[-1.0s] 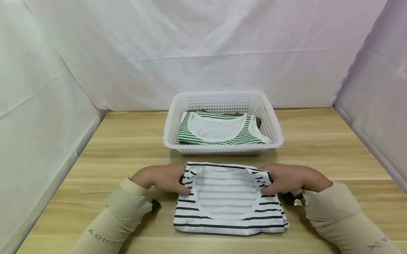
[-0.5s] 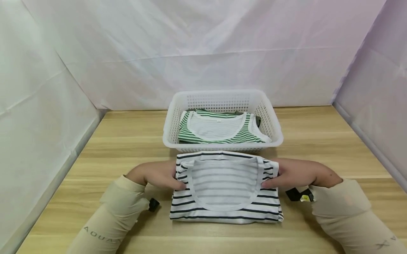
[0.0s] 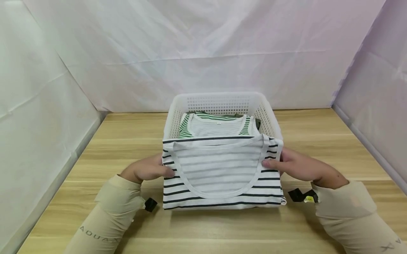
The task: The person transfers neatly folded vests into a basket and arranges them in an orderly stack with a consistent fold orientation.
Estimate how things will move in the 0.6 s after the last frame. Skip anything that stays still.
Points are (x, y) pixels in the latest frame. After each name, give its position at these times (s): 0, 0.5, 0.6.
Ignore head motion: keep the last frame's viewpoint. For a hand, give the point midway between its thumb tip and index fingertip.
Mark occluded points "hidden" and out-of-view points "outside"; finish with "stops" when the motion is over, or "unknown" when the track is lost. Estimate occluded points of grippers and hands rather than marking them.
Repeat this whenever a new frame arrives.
white vest with black stripes: (222, 174) (224, 159) (225, 157)
left hand: (181, 167) (182, 149) (183, 146)
right hand: (261, 159) (263, 139) (264, 137)

